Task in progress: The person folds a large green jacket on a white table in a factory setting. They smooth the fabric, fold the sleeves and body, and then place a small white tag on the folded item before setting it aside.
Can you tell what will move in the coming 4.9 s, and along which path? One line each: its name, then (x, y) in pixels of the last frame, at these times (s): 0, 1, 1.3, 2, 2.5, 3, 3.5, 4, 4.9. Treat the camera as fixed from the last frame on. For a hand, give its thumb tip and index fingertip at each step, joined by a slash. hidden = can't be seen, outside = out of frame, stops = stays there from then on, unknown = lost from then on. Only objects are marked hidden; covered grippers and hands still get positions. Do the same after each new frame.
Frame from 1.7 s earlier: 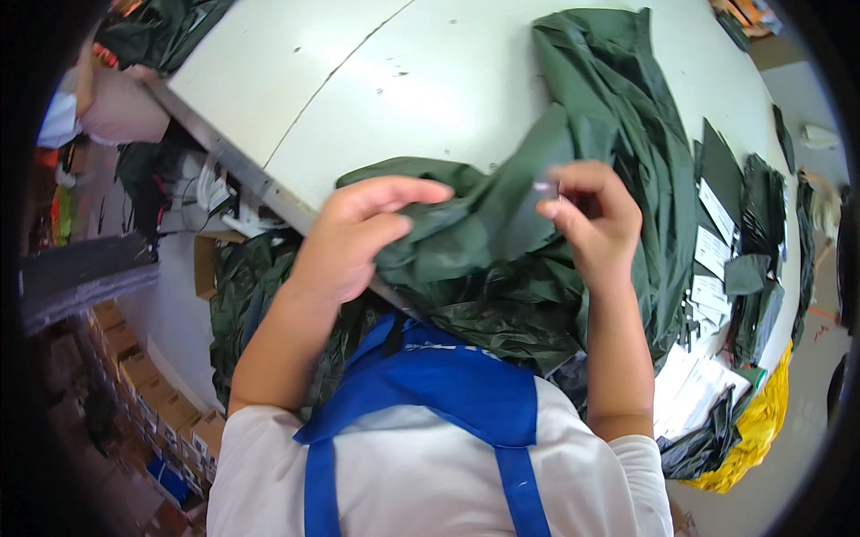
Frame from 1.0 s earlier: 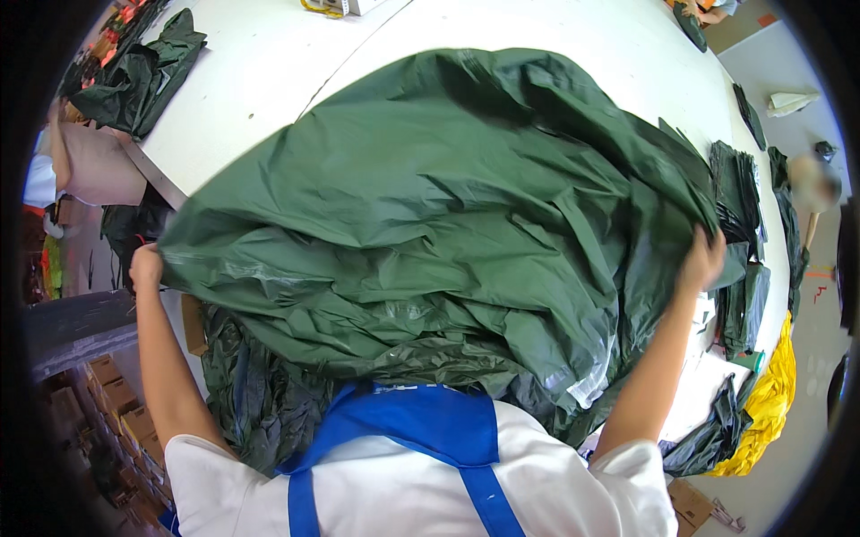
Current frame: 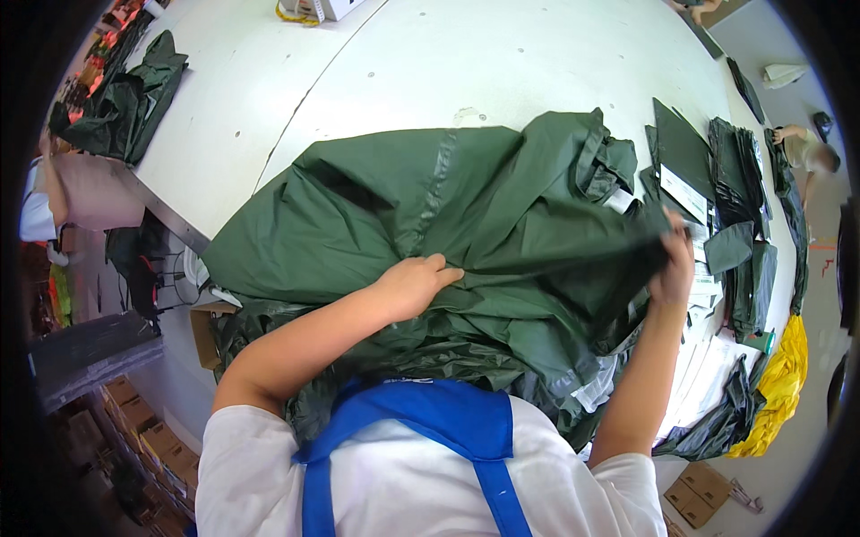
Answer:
large dark green jacket: (457, 242) (447, 288) (440, 291) (343, 303) (399, 289) (465, 249) (380, 276) (359, 285) (345, 319)
small metal thread snips: hidden hidden hidden (444, 285) (425, 285) (410, 285) (398, 285) (384, 329) (408, 324)
left hand: (438, 285)/(457, 275) (405, 307)/(424, 272) (374, 267)/(378, 251) (405, 311)/(411, 300) (273, 305)/(255, 308) (296, 235)/(271, 206) (316, 279)/(319, 265) (337, 313)/(326, 294) (342, 346)/(332, 350)
right hand: (656, 237)/(653, 224) (638, 343)/(643, 326) (593, 441)/(590, 429) (428, 305)/(411, 293) (703, 146)/(689, 127) (799, 195)/(795, 177) (391, 302)/(385, 295) (373, 342)/(361, 338) (383, 341)/(381, 327)

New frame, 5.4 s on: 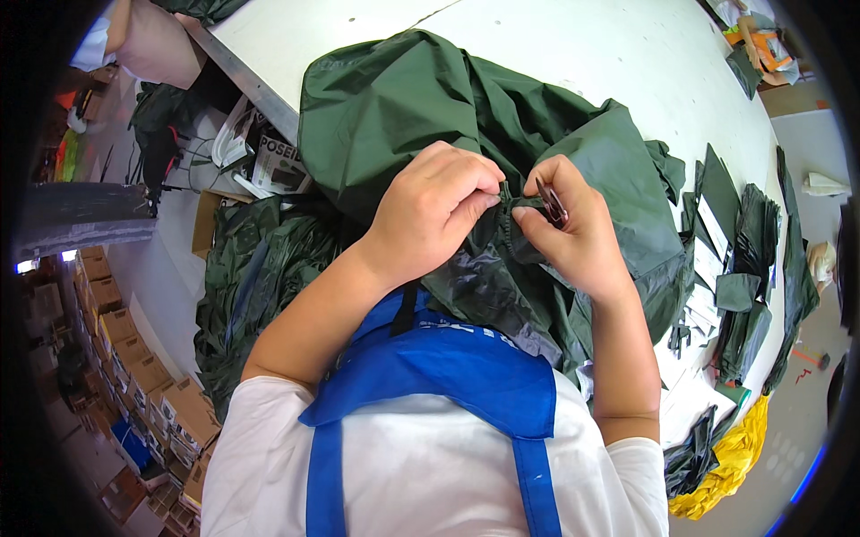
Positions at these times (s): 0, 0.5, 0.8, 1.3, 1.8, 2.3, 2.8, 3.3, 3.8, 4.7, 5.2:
large dark green jacket: (497, 161) (509, 154) (570, 190) (545, 220) (553, 227) (529, 231) (520, 197) (525, 217) (526, 218) (531, 217) (524, 213)
small metal thread snips: (551, 203) (561, 213) (544, 236) (656, 269) (672, 240) (688, 265) (699, 285) (597, 279) (602, 284) (674, 270) (703, 264)
left hand: (486, 193)/(487, 189) (505, 230)/(505, 222) (485, 244)/(498, 208) (529, 246)/(572, 171) (526, 244)/(547, 247) (498, 247)/(512, 249) (553, 263)/(572, 247) (561, 286)/(560, 280) (569, 267)/(571, 261) (568, 266)/(568, 265) (562, 273)/(561, 268)
right hand: (521, 217)/(537, 194) (535, 209)/(550, 188) (536, 231)/(540, 208) (624, 260)/(631, 261) (667, 242)/(671, 228) (673, 263)/(679, 262) (689, 275)/(691, 275) (571, 270)/(589, 269) (572, 279)/(591, 276) (597, 286)/(609, 280) (690, 254)/(698, 262)

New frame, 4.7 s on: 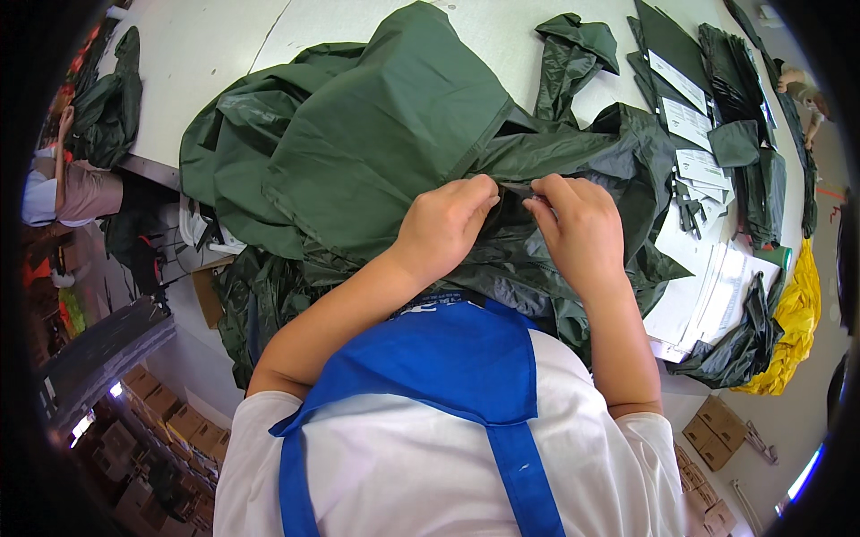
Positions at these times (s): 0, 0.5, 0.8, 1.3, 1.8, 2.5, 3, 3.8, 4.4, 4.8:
large dark green jacket: (417, 168) (422, 163) (434, 160) (455, 155) (439, 161) (449, 167) (434, 163) (432, 170) (419, 150) (412, 152)
small metal thread snips: (638, 147) (674, 126) (693, 177) (712, 275) (685, 275) (626, 274) (632, 275) (595, 234) (581, 228) (596, 230)
left hand: (488, 199)/(487, 198) (490, 208)/(484, 203) (494, 228)/(483, 215) (615, 218)/(618, 211) (546, 251)/(552, 223) (562, 239)/(579, 212) (550, 240)/(576, 207) (551, 245)/(582, 214) (545, 240)/(573, 210) (543, 240)/(568, 213)
right hand: (536, 206)/(545, 194) (651, 120)/(669, 125) (656, 152)/(653, 166) (685, 257)/(687, 257) (622, 207)/(630, 217) (606, 253)/(622, 229) (596, 256)/(618, 229) (609, 243)/(615, 216) (593, 242)/(599, 216) (592, 241)/(600, 218)

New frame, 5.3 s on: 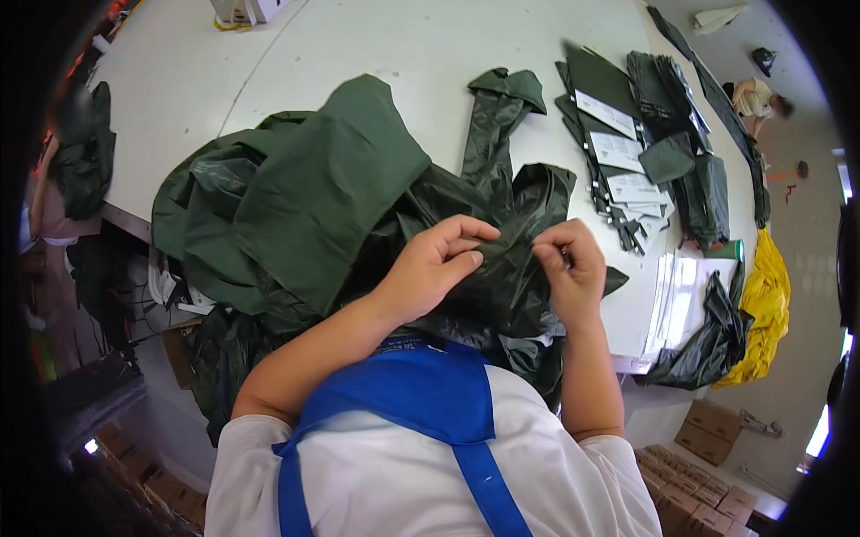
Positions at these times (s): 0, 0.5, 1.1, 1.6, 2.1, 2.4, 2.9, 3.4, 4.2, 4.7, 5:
large dark green jacket: (376, 222) (370, 217) (358, 208) (366, 221) (388, 215) (383, 218) (366, 201) (334, 204) (331, 200) (329, 209) (327, 206)
small metal thread snips: (567, 256) (506, 283) (508, 284) (548, 260) (515, 266) (525, 256) (545, 234) (571, 206) (559, 242) (556, 233) (554, 229)
left hand: (480, 260)/(496, 236) (475, 259)/(486, 236) (486, 264)/(495, 251) (484, 269)/(486, 263) (491, 283)/(490, 277) (485, 320)/(498, 295) (441, 180)/(474, 116) (442, 195)/(436, 120) (445, 164)/(462, 172) (438, 174)/(449, 174) (427, 170)/(441, 168)
right hand: (536, 246)/(540, 245) (498, 263)/(493, 253) (496, 266)/(496, 261) (532, 275)/(547, 238) (523, 277)/(530, 256) (587, 186)/(584, 193) (560, 222)/(561, 197) (506, 193)/(535, 141) (503, 212)/(516, 185) (485, 205)/(499, 192) (498, 209)/(515, 189)

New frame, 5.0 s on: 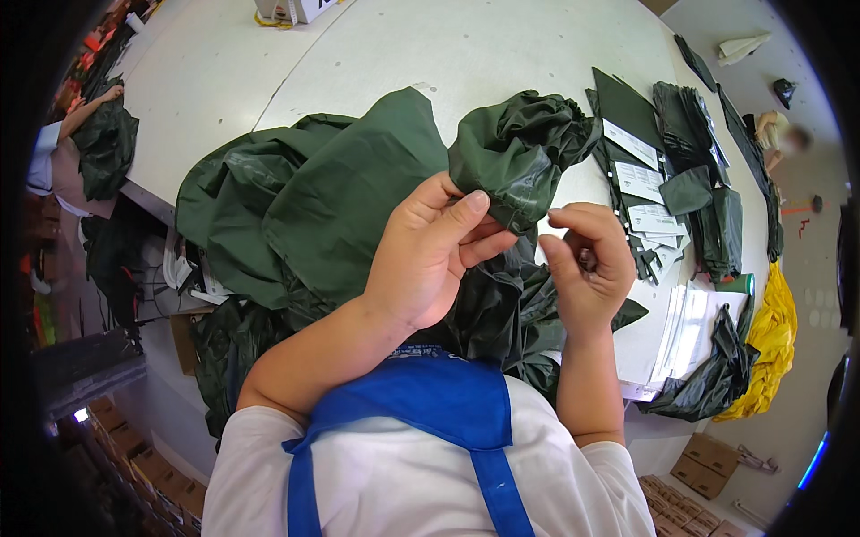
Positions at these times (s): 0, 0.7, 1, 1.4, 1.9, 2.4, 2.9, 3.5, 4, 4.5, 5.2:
large dark green jacket: (376, 215) (379, 221) (380, 218) (375, 217) (384, 218) (381, 220) (373, 205) (361, 203) (398, 227) (432, 231) (437, 208)
small metal thread snips: (586, 258) (590, 241) (567, 253) (585, 238) (545, 237) (581, 242) (567, 193) (638, 233) hidden hidden (654, 188)
left hand: (477, 192)/(489, 191) (500, 228)/(505, 196) (498, 222)/(502, 202) (488, 209)/(492, 188) (498, 217)/(501, 198) (494, 220)/(499, 199) (477, 246)/(485, 193) (478, 226)/(481, 216) (220, 9)/outside (418, 275)/(434, 217) (298, 53)/(298, 59)
right hand: (537, 235)/(555, 218) (533, 239)/(542, 233) (520, 239)/(534, 224) (561, 251)/(586, 213) (538, 259)/(563, 229) (562, 254)/(581, 230) (553, 220)/(532, 198) (576, 218)/(595, 222) (550, 309)/(582, 262) (656, 257)/(680, 245) (644, 187)/(652, 181)

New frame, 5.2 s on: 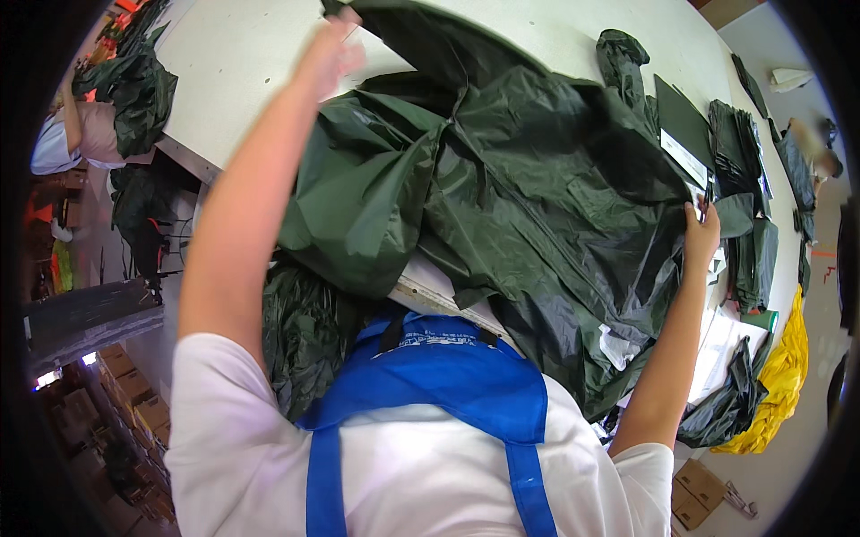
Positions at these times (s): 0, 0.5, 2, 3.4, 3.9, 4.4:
large dark green jacket: (490, 195) (481, 182) (512, 216) (495, 199) (486, 197) (466, 197)
small metal thread snips: (703, 205) (508, 186) (601, 341) (524, 269) (533, 275) (549, 283)
left hand: (355, 19)/(354, 25) (424, 167)/(439, 151) (498, 200)/(518, 172) (418, 255)/(416, 245) (422, 242)/(417, 237) (398, 250)/(400, 237)
right hand: (693, 203)/(701, 197) (493, 193)/(491, 188) (588, 345)/(595, 338) (517, 282)/(520, 274) (520, 285)/(528, 281) (537, 288)/(546, 285)

